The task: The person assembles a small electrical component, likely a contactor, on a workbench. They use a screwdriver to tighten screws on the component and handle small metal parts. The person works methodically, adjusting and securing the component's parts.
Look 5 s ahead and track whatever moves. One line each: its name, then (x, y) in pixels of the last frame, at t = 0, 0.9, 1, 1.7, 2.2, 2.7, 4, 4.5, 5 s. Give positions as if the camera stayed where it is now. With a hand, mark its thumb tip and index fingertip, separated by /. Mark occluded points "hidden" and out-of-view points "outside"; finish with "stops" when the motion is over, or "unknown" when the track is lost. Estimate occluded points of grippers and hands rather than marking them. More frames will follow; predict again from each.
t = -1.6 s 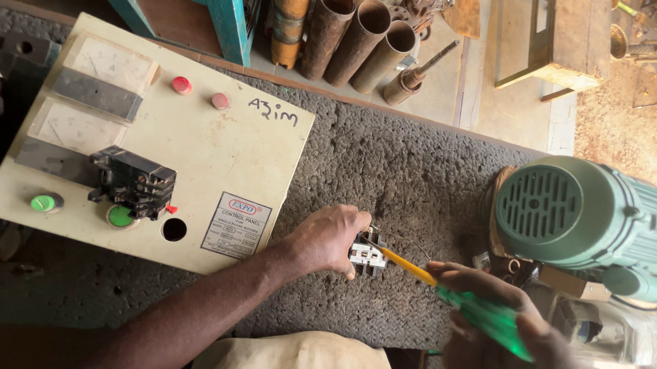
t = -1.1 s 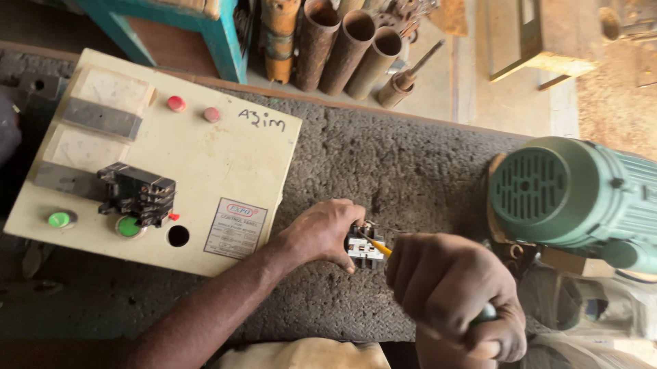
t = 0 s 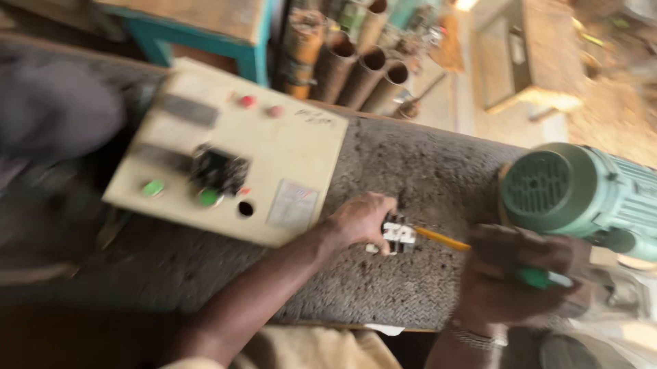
green and yellow screwdriver: (477, 251) (459, 234) (451, 230) (469, 258) (469, 258) (469, 258) (559, 313) (498, 289) (493, 281)
black overload relay with red button: (220, 171) (240, 168) (265, 206) (399, 274) (393, 279) (389, 274) stops
left hand: (383, 254)/(388, 216) (274, 189)/(236, 147) (288, 249)/(266, 179) (385, 293)/(404, 241) (389, 290)/(392, 257) (376, 285)/(372, 259) (395, 293)/(399, 220) stops
right hand: (602, 294)/(542, 263) (474, 210)/(492, 205) (446, 241)/(455, 213) (379, 309)/(413, 245) (401, 299)/(407, 277) (397, 292)/(408, 266) (577, 308)/outside (496, 286)/(611, 333) (498, 278)/(617, 325)

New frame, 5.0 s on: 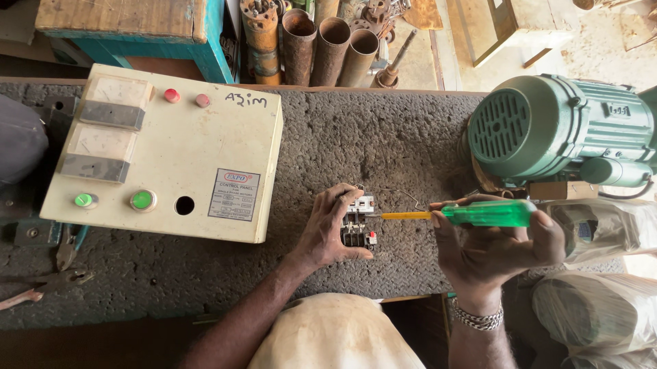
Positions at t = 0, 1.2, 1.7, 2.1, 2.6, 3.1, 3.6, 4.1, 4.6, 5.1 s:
green and yellow screwdriver: (439, 215) (415, 210) (421, 219) (413, 208) (417, 207) (413, 215) (408, 207) (387, 225) (408, 210) (402, 213)
white-topped contactor: (359, 206) (362, 204) (364, 212) (366, 205) (363, 214) (363, 217) (357, 204) (352, 217) (360, 208) (354, 204)
left hand: (372, 264)/(359, 193) (372, 263)/(360, 191) (387, 234)/(396, 195) (393, 233)/(381, 208) (388, 224)/(391, 212) (383, 220)/(389, 213) (356, 221)/(360, 188) (364, 233)/(374, 208) (394, 226)/(373, 209) (364, 218)/(356, 194)
right hand: (442, 211)/(536, 217) (494, 213)/(444, 198) (546, 188)/(474, 224) (406, 220)/(412, 181) (414, 211)/(434, 173) (398, 227)/(453, 183) (425, 202)/(437, 194) (477, 226)/(446, 240) (378, 215)/(389, 187) (393, 220)/(400, 194)

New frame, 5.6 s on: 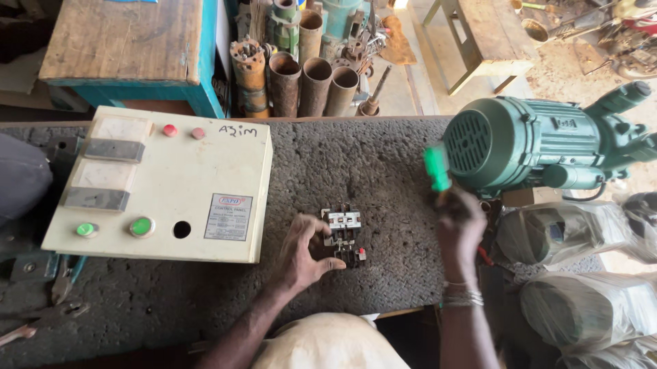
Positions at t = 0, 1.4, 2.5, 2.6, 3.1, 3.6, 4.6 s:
green and yellow screwdriver: (442, 187) (416, 223) stops
left hand: (345, 269)/(326, 231) (343, 266)/(334, 245) stops
right hand: (443, 198)/(446, 185) (357, 265)/(367, 243) stops

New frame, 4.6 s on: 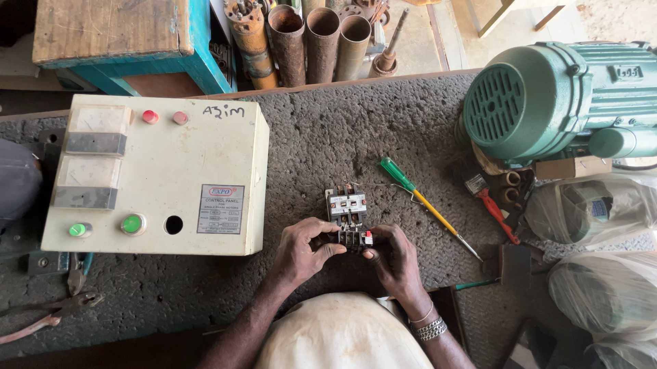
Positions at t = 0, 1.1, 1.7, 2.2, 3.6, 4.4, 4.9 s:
left hand: (345, 250)/(336, 229) (341, 246)/(334, 227) (343, 250)/(336, 228) (345, 249)/(335, 226) (345, 249)/(335, 228) (345, 247)/(327, 189) (362, 251)/(334, 191)

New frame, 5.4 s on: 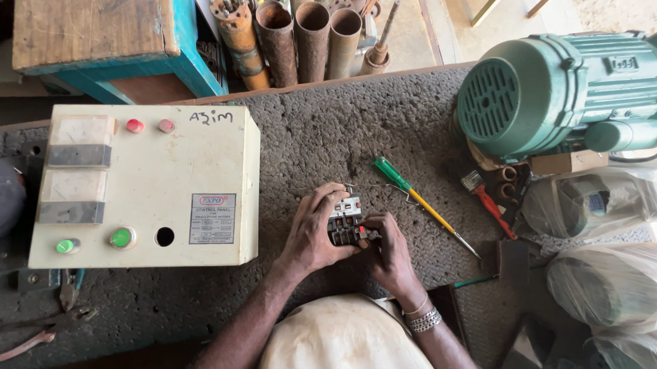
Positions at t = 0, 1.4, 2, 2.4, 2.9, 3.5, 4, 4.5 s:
green and yellow screwdriver: (423, 203) (445, 253) (408, 237) (419, 221) (421, 216) (367, 254) (362, 229) (334, 228)
left hand: (360, 248)/(345, 191) (360, 256)/(345, 200) stops
right hand: (364, 242)/(366, 224) (482, 252)/(566, 233) (422, 227)/(491, 211) (444, 212)/(504, 185) (474, 207)/(515, 170) (442, 281)/(440, 241) (464, 202)/(429, 197) (432, 222)/(398, 238)

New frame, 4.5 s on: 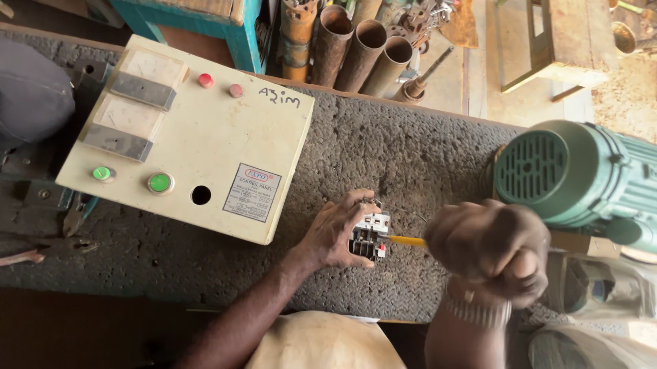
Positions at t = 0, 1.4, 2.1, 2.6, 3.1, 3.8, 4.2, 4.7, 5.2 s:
green and yellow screwdriver: (425, 242) (455, 285) (447, 282) (436, 279) (464, 235) (426, 264) (421, 277) (414, 281) (412, 269)
right hand: (543, 262)/(490, 268) (626, 334)/(528, 309) (594, 316)/(507, 303) (582, 315)/(498, 285) (606, 214)/(550, 195) (455, 266)/(482, 237) (440, 282)/(494, 261) (437, 290)/(484, 264) (502, 257)/(475, 265)

